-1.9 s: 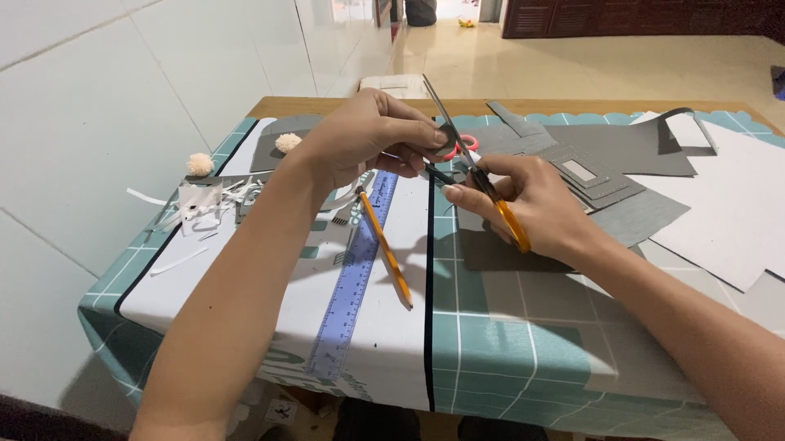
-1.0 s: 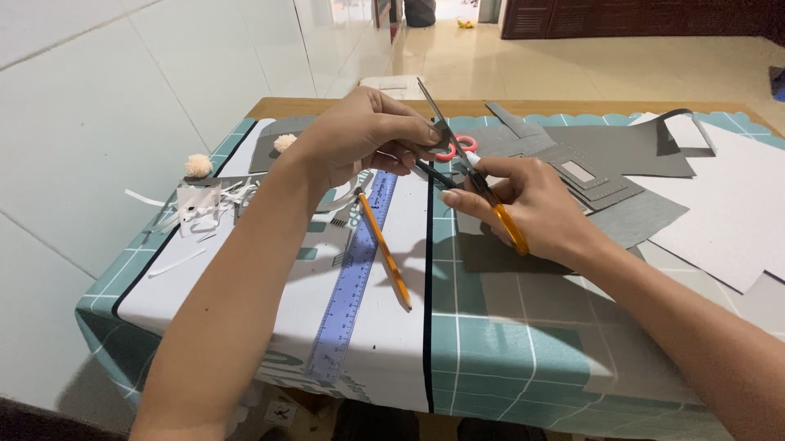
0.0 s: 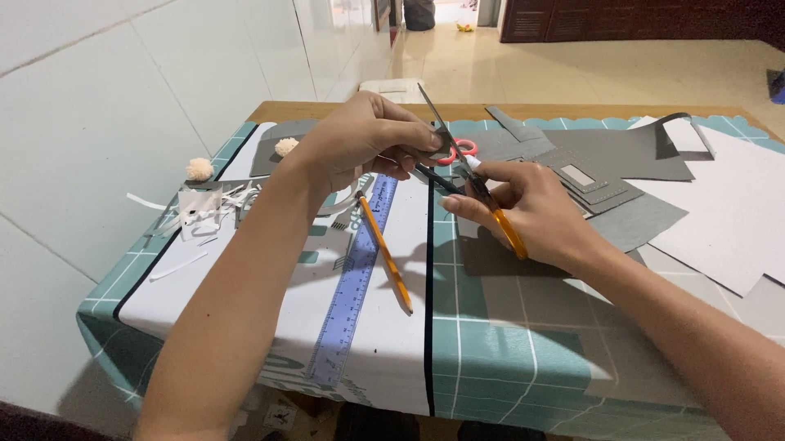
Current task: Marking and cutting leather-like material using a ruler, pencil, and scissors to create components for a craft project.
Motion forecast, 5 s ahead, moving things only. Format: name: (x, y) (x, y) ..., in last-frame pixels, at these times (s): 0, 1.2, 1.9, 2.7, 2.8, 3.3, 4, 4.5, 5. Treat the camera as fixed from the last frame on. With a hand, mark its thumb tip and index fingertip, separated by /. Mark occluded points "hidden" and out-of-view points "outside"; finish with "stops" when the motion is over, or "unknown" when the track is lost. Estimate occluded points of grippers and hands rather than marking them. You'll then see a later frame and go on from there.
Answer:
orange-handled scissors: (470, 174) (532, 130) (482, 166) stops
small rounded dark gray leather piece: (440, 143) (462, 140) (453, 120) stops
left hand: (438, 144)/(442, 138) (459, 142)/(463, 141) (457, 114)/(462, 122) (454, 119)/(459, 123) (455, 119)/(460, 122) (454, 120)/(457, 121) (452, 113)/(455, 115) (451, 120)/(452, 121) (453, 120)/(451, 122)
right hand: (451, 202)/(465, 207) (480, 161)/(491, 152) (454, 171)/(460, 202) (453, 181)/(460, 199) (452, 180)/(460, 198) (453, 179)/(460, 197) (453, 181)/(463, 200) (453, 184)/(464, 203) (451, 189)/(465, 204)

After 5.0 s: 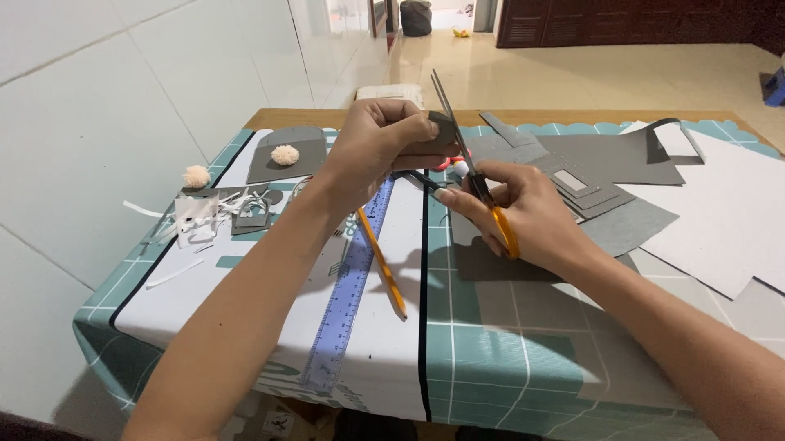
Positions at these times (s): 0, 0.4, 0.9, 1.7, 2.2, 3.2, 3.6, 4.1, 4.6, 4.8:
orange-handled scissors: (472, 172) (480, 166) (515, 140) (478, 165) (473, 170) (471, 170) (474, 167) (472, 171) stops
small rounded dark gray leather piece: (440, 127) (452, 120) (467, 143) (447, 126) (451, 131) (449, 129) (448, 130) stops
left hand: (445, 127)/(444, 129) (454, 120)/(456, 124) (466, 140)/(474, 122) (449, 121)/(449, 93) (453, 123)/(452, 109) (450, 117)/(446, 105) (452, 117)/(450, 102) (447, 123)/(444, 102) stops
right hand: (444, 195)/(459, 210) (449, 177)/(454, 201) (484, 144)/(476, 170) (451, 174)/(447, 195) (444, 183)/(447, 203) (443, 184)/(456, 205) (446, 173)/(450, 196) (442, 186)/(450, 204) stops

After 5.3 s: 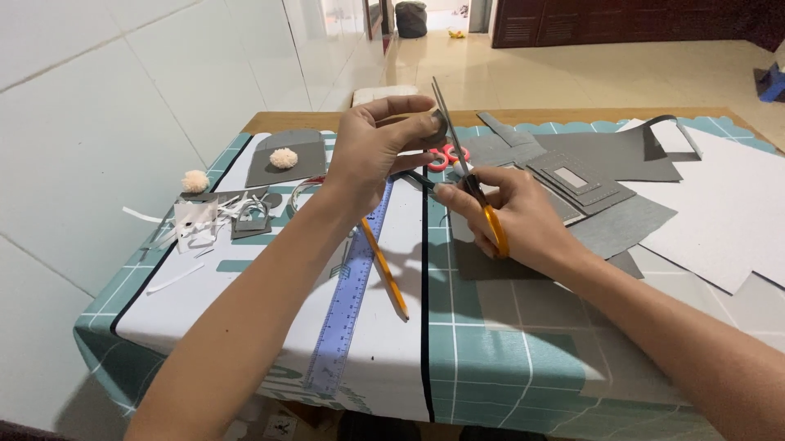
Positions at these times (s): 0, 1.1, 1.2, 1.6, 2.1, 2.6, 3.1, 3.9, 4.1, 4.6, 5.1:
orange-handled scissors: (467, 174) (468, 175) (467, 174) (466, 174) (480, 163) (469, 173) stops
small rounded dark gray leather piece: (437, 127) (440, 140) (440, 140) (439, 139) (443, 132) (429, 108) (435, 121) (439, 124) (439, 123) stops
left hand: (442, 120)/(433, 103) (443, 133)/(427, 104) (443, 136)/(425, 104) (441, 135)/(422, 105) (447, 128)/(443, 102) (433, 111)/(434, 92) (439, 118)/(441, 109) (447, 119)/(451, 108) (446, 119)/(452, 109) (444, 118)/(448, 109) (440, 116)/(444, 107)
right hand: (438, 190)/(449, 208) (441, 192)/(453, 210) (439, 193)/(454, 211) (440, 195)/(455, 209) (450, 177)/(459, 200) (444, 184)/(453, 210) stops

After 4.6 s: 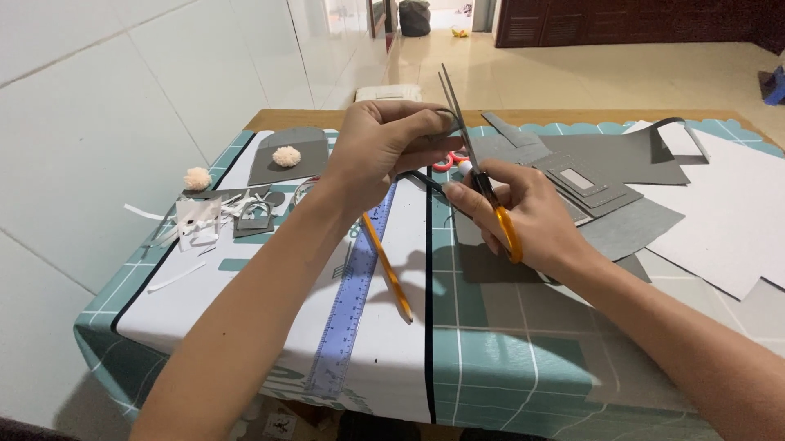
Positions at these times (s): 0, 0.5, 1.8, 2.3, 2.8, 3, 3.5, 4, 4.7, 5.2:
orange-handled scissors: (476, 170) (476, 168) (475, 171) (473, 171) (474, 170) (474, 171) (474, 169) (511, 144) (516, 149) (508, 152)
small rounded dark gray leather piece: (446, 121) (445, 117) (442, 122) (441, 121) (442, 121) (442, 121) (443, 119) (469, 171) stops
left hand: (452, 118)/(456, 109) (449, 116)/(452, 106) (447, 119)/(448, 109) (446, 118)/(448, 108) (447, 118)/(449, 107) (447, 117)/(449, 106) (445, 114)/(447, 107) (478, 164)/(475, 155) (446, 226)/(456, 215) (443, 222)/(435, 225)
right hand: (446, 188)/(455, 204) (448, 187)/(457, 200) (448, 190)/(459, 205) (447, 192)/(460, 206) (449, 193)/(461, 206) (449, 193)/(461, 206) (452, 197)/(462, 205) (474, 190)/(482, 162) (480, 191)/(493, 170) (477, 190)/(484, 177)

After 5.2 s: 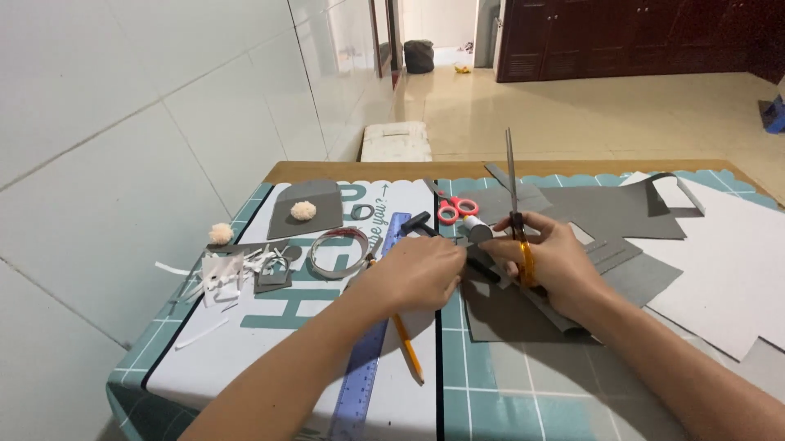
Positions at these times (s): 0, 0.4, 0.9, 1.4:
left hand: (452, 276)/(444, 278) (316, 211)/(309, 224) (311, 193)/(310, 193) (475, 248)/(476, 235)

